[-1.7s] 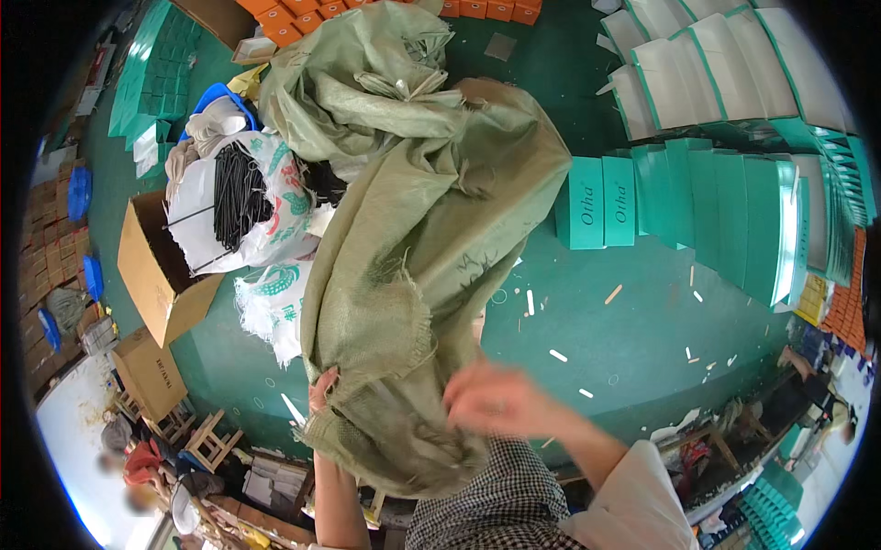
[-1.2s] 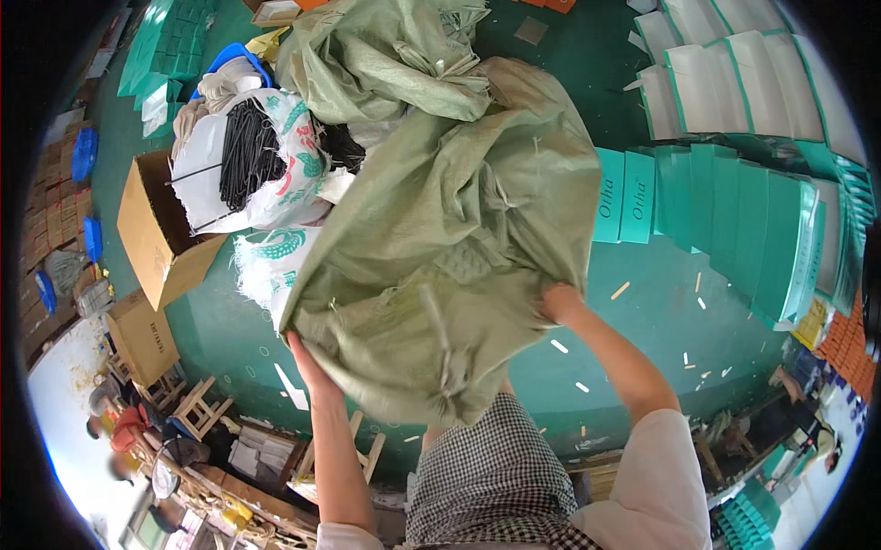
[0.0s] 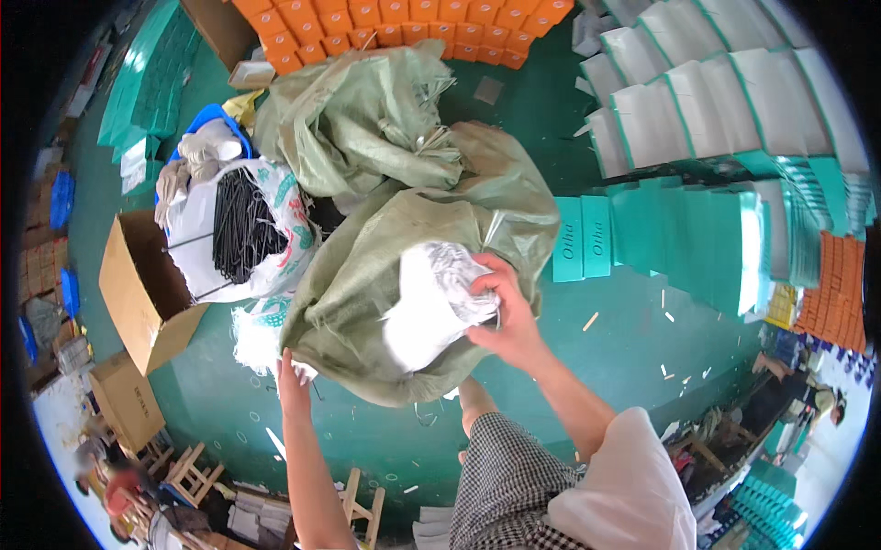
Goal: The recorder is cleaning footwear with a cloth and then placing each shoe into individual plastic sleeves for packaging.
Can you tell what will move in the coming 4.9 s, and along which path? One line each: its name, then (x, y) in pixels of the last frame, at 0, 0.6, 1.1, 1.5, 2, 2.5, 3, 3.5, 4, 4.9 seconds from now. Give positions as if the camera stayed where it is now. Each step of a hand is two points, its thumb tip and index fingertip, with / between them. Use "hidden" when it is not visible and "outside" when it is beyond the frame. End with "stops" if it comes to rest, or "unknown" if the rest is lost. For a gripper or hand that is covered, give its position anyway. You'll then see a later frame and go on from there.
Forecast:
green woven sack: (413, 268) (432, 258) (432, 258) (432, 258) (432, 258) (432, 258) (432, 258) (432, 258) (432, 258) hidden
bundle of white printed sleeves: (438, 302) outside outside outside outside outside outside outside outside outside
left hand: (294, 351)/(291, 345) outside/(335, 532) outside outside outside outside outside outside outside outside
right hand: (467, 332)/(472, 296) outside outside outside outside outside (388, 507)/(393, 502) (383, 538)/(388, 531) (455, 517)/(458, 515) outside

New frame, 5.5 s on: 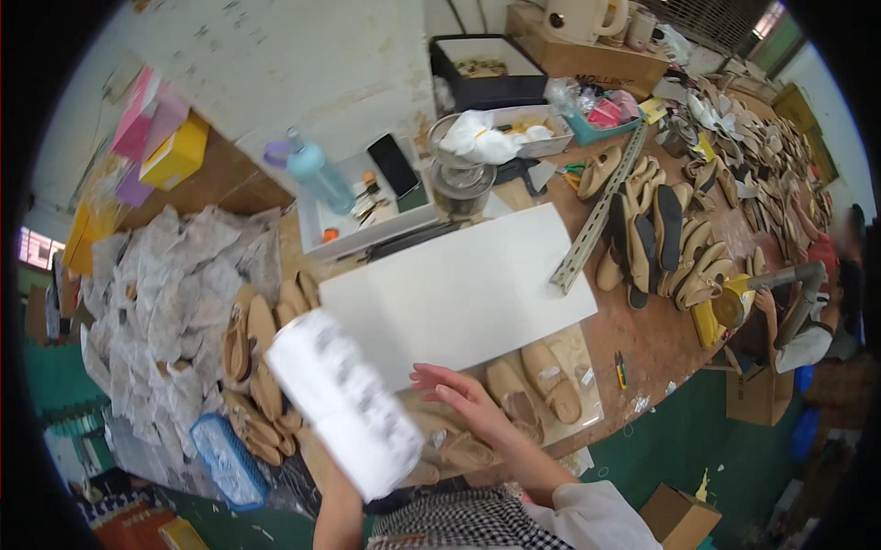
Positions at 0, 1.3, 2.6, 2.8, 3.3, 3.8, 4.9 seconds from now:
bundle of white printed sleeves: (344, 401) (272, 513) (292, 543) (292, 535) (297, 536) outside (317, 472)
left hand: (336, 397)/(362, 367) (283, 525)/(267, 496) (246, 512)/(257, 499) (242, 532)/(254, 509) (260, 548)/(245, 520) outside (332, 476)/(304, 456)
right hand: (439, 385)/(421, 364) (311, 542)/(297, 499) (305, 545)/(289, 496) (328, 530)/(327, 479) (371, 533)/(363, 487) outside/(217, 517) (342, 440)/(341, 422)

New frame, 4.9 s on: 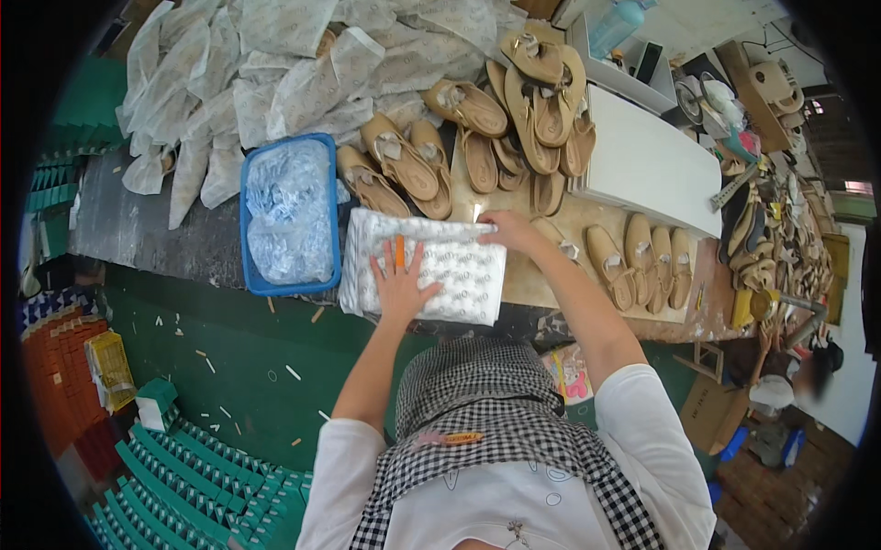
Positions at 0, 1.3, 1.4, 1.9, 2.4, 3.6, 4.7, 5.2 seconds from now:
thin sheaf of white sleeves: hidden (462, 249) (453, 252) (303, 256) (306, 236) (296, 231) (213, 274) (213, 265)
tan shoe: (399, 155) (399, 155) (399, 155) (399, 155) (438, 157) hidden hidden hidden
tan shoe: (431, 162) (431, 162) (431, 162) (431, 162) (431, 162) (431, 167) (156, 101) hidden
left hand: (441, 280)/(421, 242) (448, 253)/(444, 260) (416, 243)/(414, 255) (291, 262)/(288, 274) (334, 221)/(328, 214) (289, 229)/(285, 229) (202, 296)/(208, 309) (185, 299)/(190, 302)
right hand: (483, 239)/(484, 222) (495, 300)/(484, 295) (495, 300)/(486, 295) (372, 265)/(371, 263) (497, 166)/(495, 168) (450, 192)/(458, 187) (213, 180)/(209, 173) (404, 193)/(406, 185)

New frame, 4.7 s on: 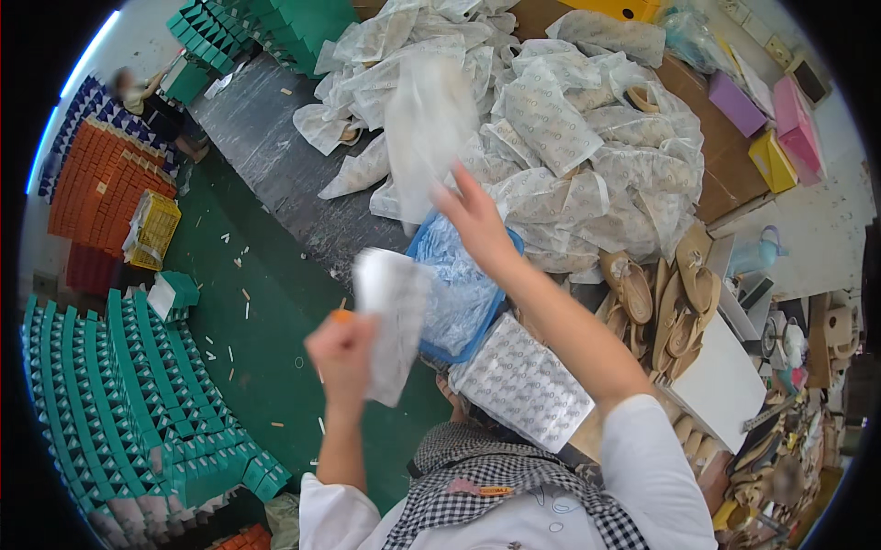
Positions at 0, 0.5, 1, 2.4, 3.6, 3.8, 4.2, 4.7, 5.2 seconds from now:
thin sheaf of white sleeves: (390, 319) (423, 331) (464, 317) (510, 288) (463, 300) (527, 322) (562, 335) (487, 308) (435, 301)
tan shoe: hidden (522, 298) (557, 370) hidden hidden hidden hidden hidden hidden
tan shoe: (692, 265) (692, 265) (692, 265) (603, 337) hidden hidden hidden hidden hidden
tan shoe: (684, 330) (684, 330) (684, 330) (684, 330) (684, 330) (688, 315) (619, 408) (519, 375) hidden
left hand: (367, 330)/(366, 344) (380, 342)/(378, 345) (510, 337)/(513, 324) (518, 290)/(511, 285) (404, 280)/(400, 297) (550, 351)/(548, 337) (571, 341)/(568, 338) (513, 377)/(522, 361) (444, 288)/(438, 300)
right hand: (435, 239)/(425, 222) (535, 321)/(539, 314) (585, 380)/(575, 354) (651, 400)/(642, 372) (619, 322)/(626, 311) (684, 343)/(693, 335) (644, 419)/(647, 392) (541, 369)/(537, 348) (517, 287)/(507, 275)

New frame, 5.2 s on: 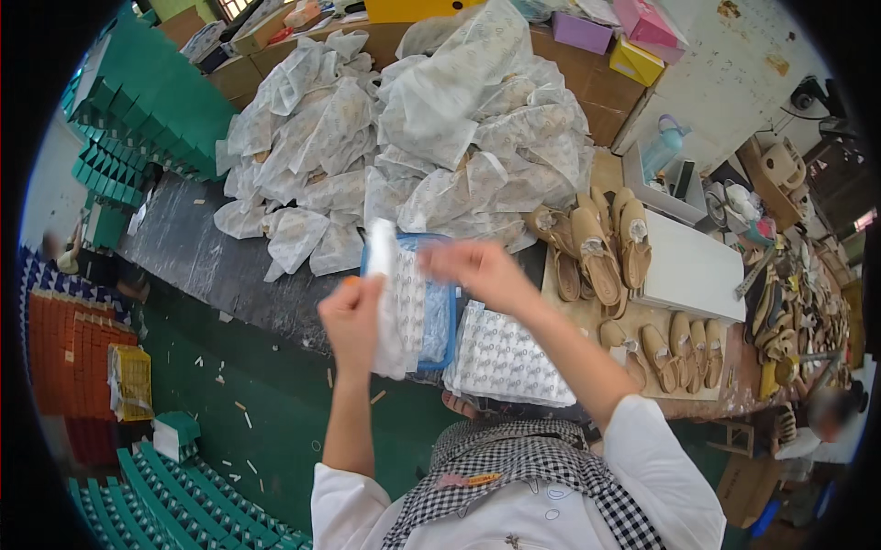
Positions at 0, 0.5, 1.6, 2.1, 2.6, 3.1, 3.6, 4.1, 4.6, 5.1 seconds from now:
thin sheaf of white sleeves: (395, 300) (506, 321) (444, 322) (454, 318) (413, 285) (510, 300) (462, 298) (468, 330) (392, 293) (472, 277)
tan shoe: (635, 241) (635, 241) (635, 241) (606, 282) hidden hidden hidden hidden hidden hidden
tan shoe: hidden (623, 214) (623, 214) (623, 214) (623, 214) (612, 221) (551, 308) (452, 247) hidden hidden
left hand: (398, 285)/(397, 298) (498, 306)/(488, 311) (407, 306)/(413, 320) (501, 293)/(494, 298) (396, 316)/(395, 331) (495, 287)/(488, 293) (489, 332)/(489, 337) (534, 357)/(532, 341) (352, 302)/(357, 309) (467, 277)/(462, 284)
right hand: (455, 256)/(444, 252) (598, 290)/(604, 261) (515, 298)/(508, 290) (645, 291)/(637, 282) (421, 288)/(406, 273) (606, 261)/(610, 250) (541, 360)/(529, 348) (538, 308)/(512, 303) (377, 212)/(366, 198) (573, 246)/(576, 230)

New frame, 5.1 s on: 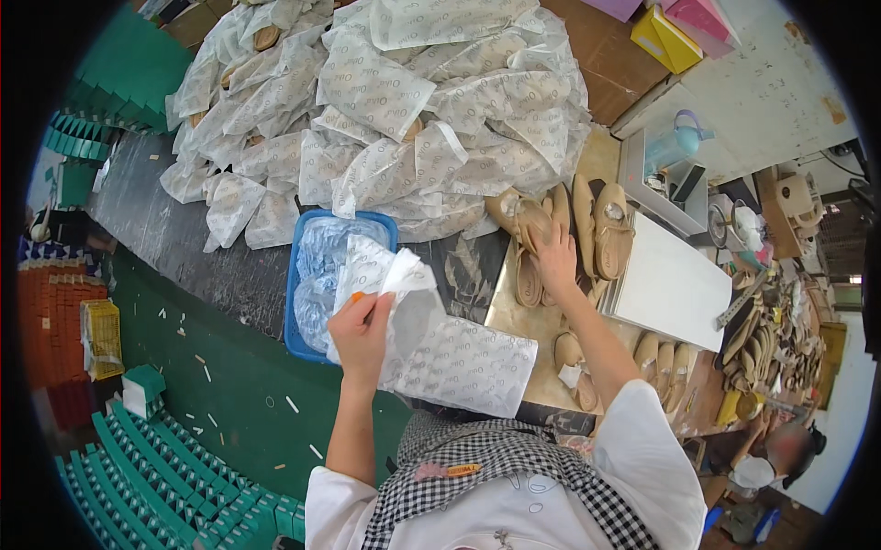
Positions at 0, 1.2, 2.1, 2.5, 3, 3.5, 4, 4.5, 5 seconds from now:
thin sheaf of white sleeves: (388, 300) (422, 297) (350, 320) (442, 316) (425, 329) (299, 333) (306, 280) (404, 319) (406, 316)
tan shoe: (584, 223) (584, 223) (584, 223) (577, 221) (564, 268) (373, 385) hidden hidden hidden
tan shoe: hidden (549, 236) (549, 236) (549, 236) (549, 236) (549, 236) (549, 236) (543, 232) (506, 357)
left hand: (381, 300)/(375, 308) (400, 305)/(391, 318) (307, 335)/(310, 349) (411, 323)/(399, 331) (410, 317)/(400, 327) (322, 372)/(322, 378) (283, 332)/(286, 345) (409, 319)/(400, 328) (399, 316)/(394, 320)
right hand: (531, 249)/(536, 230) (587, 258)/(601, 244) (335, 336)/(331, 321) (554, 260)/(571, 245) (618, 299)/(603, 279) (444, 389)/(419, 362) (306, 307)/(298, 298) (551, 271)/(557, 257) (533, 410)/(509, 399)

